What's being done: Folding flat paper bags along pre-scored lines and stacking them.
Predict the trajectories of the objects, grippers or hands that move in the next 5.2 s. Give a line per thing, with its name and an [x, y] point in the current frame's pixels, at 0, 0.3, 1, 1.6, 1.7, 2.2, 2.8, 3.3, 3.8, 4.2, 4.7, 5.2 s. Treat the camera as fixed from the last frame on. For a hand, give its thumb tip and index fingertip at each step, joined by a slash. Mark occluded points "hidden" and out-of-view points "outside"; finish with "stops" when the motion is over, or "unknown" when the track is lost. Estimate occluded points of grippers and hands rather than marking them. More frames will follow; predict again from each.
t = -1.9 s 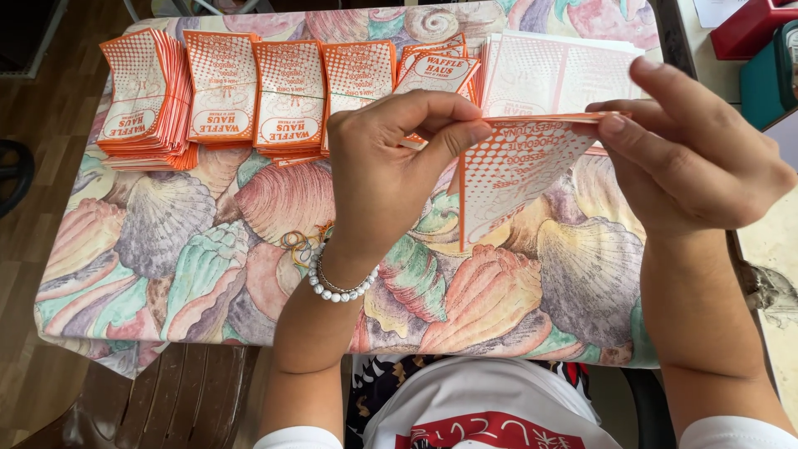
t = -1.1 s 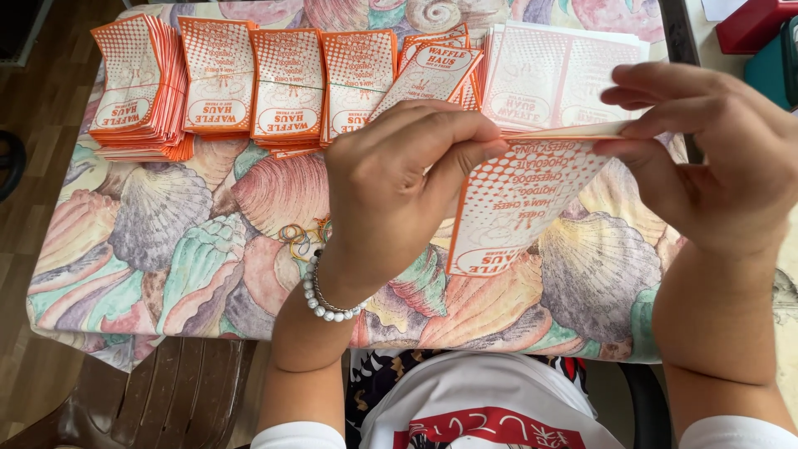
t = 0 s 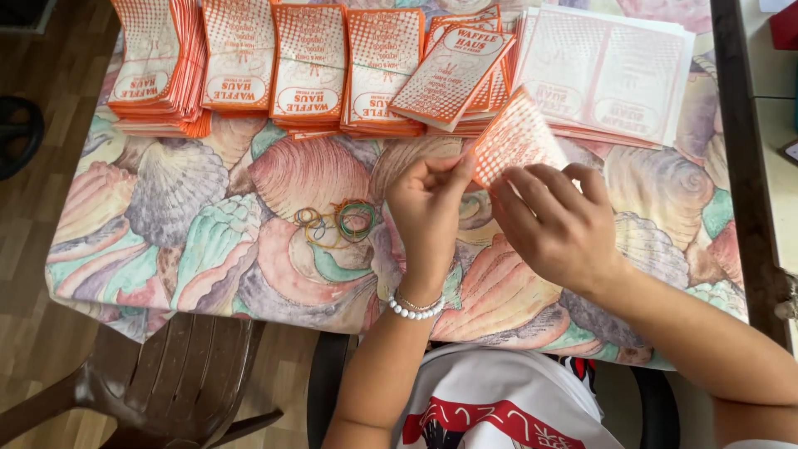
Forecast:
orange and white Waffle Haus paper bag: [530, 156] [539, 213] [528, 204] [530, 205] [529, 206] [527, 205] [531, 202] [524, 203] [530, 202] [538, 186] [449, 80] [448, 79]
left hand: [473, 154]/[465, 160] [461, 225]/[461, 214] [482, 234]/[492, 196] [478, 238]/[492, 196] [478, 238]/[492, 196] [477, 236]/[492, 195] [476, 237]/[489, 197] [476, 238]/[490, 197] [499, 195]/[487, 185] [498, 188]/[496, 181] [432, 78]/[414, 52] [583, 152]/[587, 138]
right hand: [497, 194]/[497, 186] [509, 248]/[510, 247] [531, 244]/[527, 241] [553, 250]/[528, 235] [554, 250]/[530, 238] [504, 222]/[495, 178] [566, 199]/[576, 170] [527, 238]/[509, 193] [580, 187]/[579, 163] [629, 108]/[635, 90] [588, 148]/[585, 120] [624, 114]/[636, 92]

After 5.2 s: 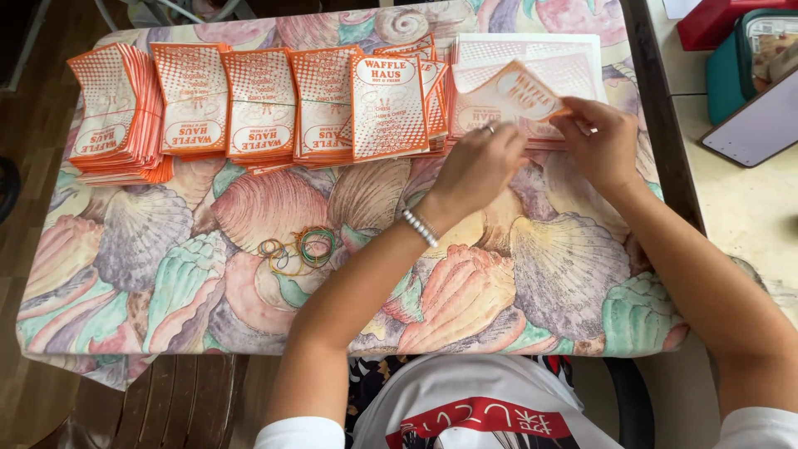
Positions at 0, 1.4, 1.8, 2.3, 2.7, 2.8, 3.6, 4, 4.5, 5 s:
orange and white Waffle Haus paper bag: [524, 90] [529, 89] [522, 97] [522, 99] [538, 63] [561, 55] [497, 191] [496, 177] [492, 171] [489, 181]
left hand: [520, 159]/[522, 146] [534, 133]/[511, 145] [519, 119]/[507, 136] [521, 115]/[515, 118] [513, 143]/[520, 137] [507, 146]/[522, 129] [426, 191]/[432, 167] [407, 186]/[413, 165] [405, 186]/[413, 168] [397, 185]/[404, 165]
right hand: [555, 121]/[561, 100] [554, 114]/[552, 111] [541, 132]/[540, 128] [539, 129]/[541, 128] [598, 83]/[632, 46] [593, 109]/[620, 89] [538, 204]/[601, 117] [535, 192]/[558, 175] [536, 189]/[555, 201] [537, 182]/[554, 156]

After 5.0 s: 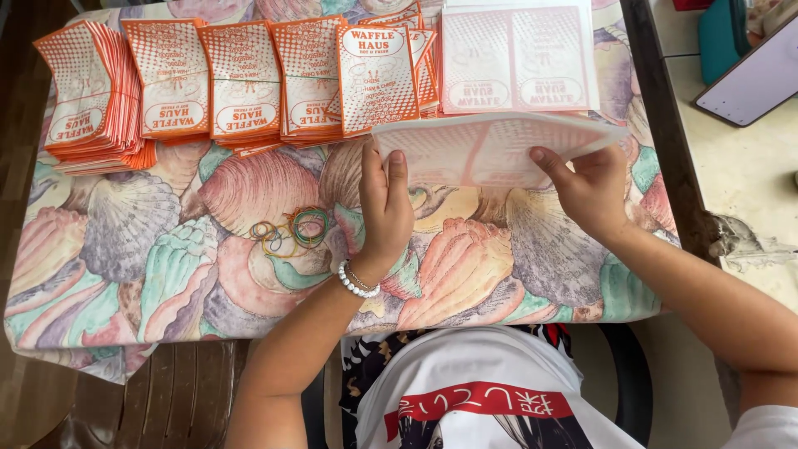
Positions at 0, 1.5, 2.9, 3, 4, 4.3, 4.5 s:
left hand: [392, 155]/[398, 136] [393, 162]/[398, 151] [396, 163]/[399, 156] [399, 163]/[395, 142] [404, 165]/[406, 162] stops
right hand: [535, 150]/[552, 121] [541, 145]/[569, 118] [535, 150]/[560, 142] [531, 156]/[555, 139] [525, 163]/[532, 162] [565, 131]/[598, 48] [505, 121]/[512, 88]

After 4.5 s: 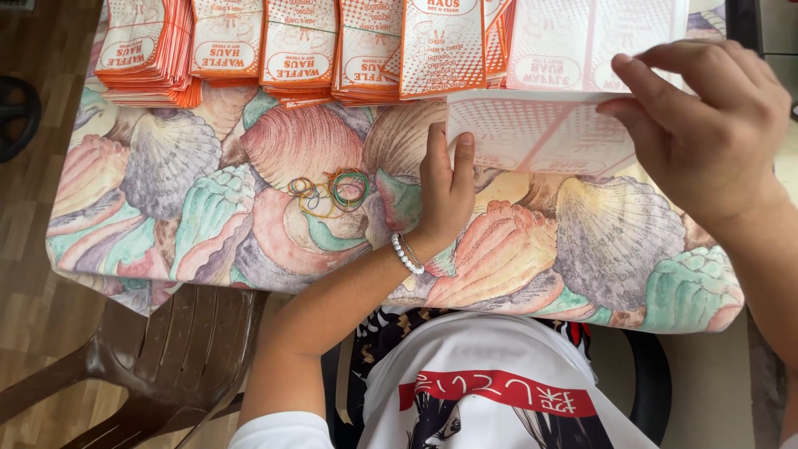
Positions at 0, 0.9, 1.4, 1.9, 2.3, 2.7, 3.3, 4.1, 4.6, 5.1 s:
orange and white Waffle Haus paper bag: [555, 131] [538, 239] [540, 232] [544, 229] stops
left hand: [466, 137]/[467, 134] [469, 169]/[475, 165] [469, 169]/[480, 166] [477, 177]/[483, 170] [469, 177]/[463, 186] [479, 178]/[482, 174] [474, 173]/[467, 182] [474, 176]/[473, 171] [490, 190]/[522, 159] [495, 196]/[513, 164]
right hand: [600, 101]/[617, 64] [552, 166]/[549, 165] [562, 169]/[553, 165] [571, 173]/[562, 170] [572, 179]/[525, 163] [563, 179]/[521, 161] [560, 179]/[508, 161] [556, 185]/[511, 165] [554, 180]/[529, 173] [570, 171]/[569, 169]

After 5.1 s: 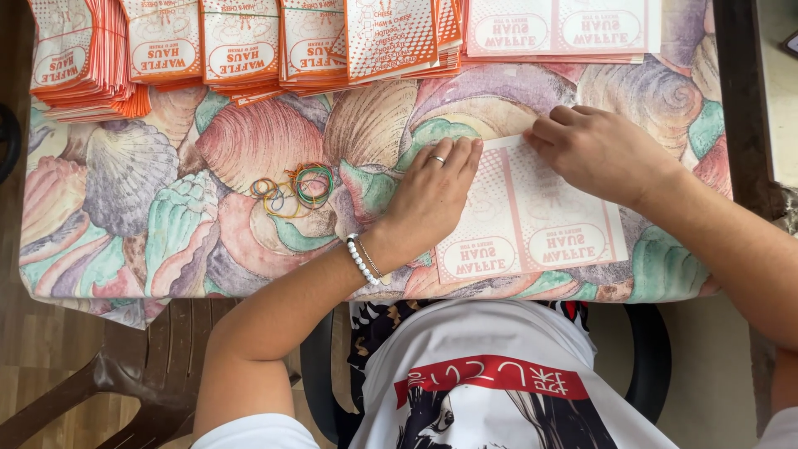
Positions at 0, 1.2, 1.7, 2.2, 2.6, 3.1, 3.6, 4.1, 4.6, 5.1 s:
orange and white Waffle Haus paper bag: [519, 206] [517, 208] [517, 208] [521, 207] [521, 206] [569, 159] [535, 146] [511, 257] [496, 232] [503, 225]
left hand: [462, 178]/[479, 141] [499, 172]/[520, 131] [501, 174]/[523, 132] [519, 141]/[530, 146] [518, 130]/[532, 117] [488, 113]/[482, 112] [425, 161]/[445, 151] [430, 216]/[433, 240] [437, 220]/[431, 192] [422, 196]/[425, 165]
right hand: [541, 142]/[541, 140] [565, 137]/[569, 141] [571, 146]/[542, 131] [648, 124]/[621, 111] [665, 118]/[640, 89] outside [583, 116]/[616, 44] [527, 128]/[576, 43] [441, 152]/[435, 142] [441, 152]/[439, 143]

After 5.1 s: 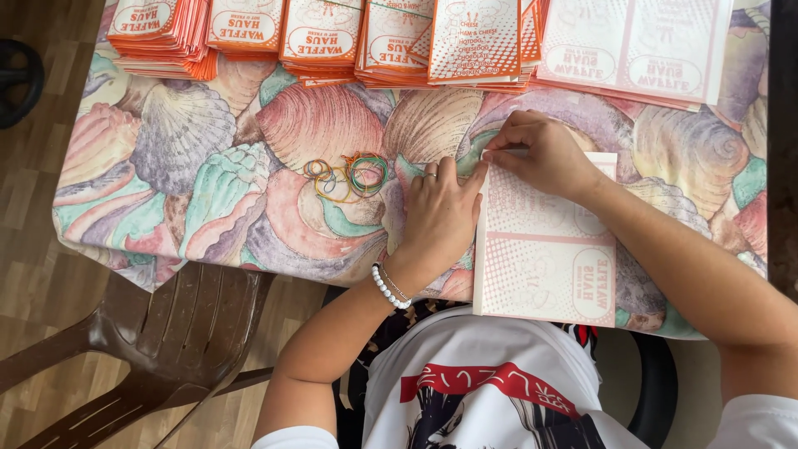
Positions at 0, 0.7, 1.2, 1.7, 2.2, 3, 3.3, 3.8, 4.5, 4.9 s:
left hand: [475, 197]/[483, 168] [480, 196]/[481, 171] [480, 198]/[479, 162] [478, 197]/[477, 159] [476, 198]/[484, 158] [475, 199]/[481, 159] [485, 194]/[486, 162] [511, 192]/[531, 146] [517, 200]/[543, 152] [519, 202]/[531, 165]
right hand: [493, 160]/[493, 151] [498, 166]/[492, 161] [515, 162]/[521, 168] [515, 165]/[518, 172] [515, 164]/[521, 171] [526, 169]/[530, 171] [535, 165]/[537, 166] [568, 170]/[550, 162] [571, 170]/[548, 160] [595, 177]/[575, 166]

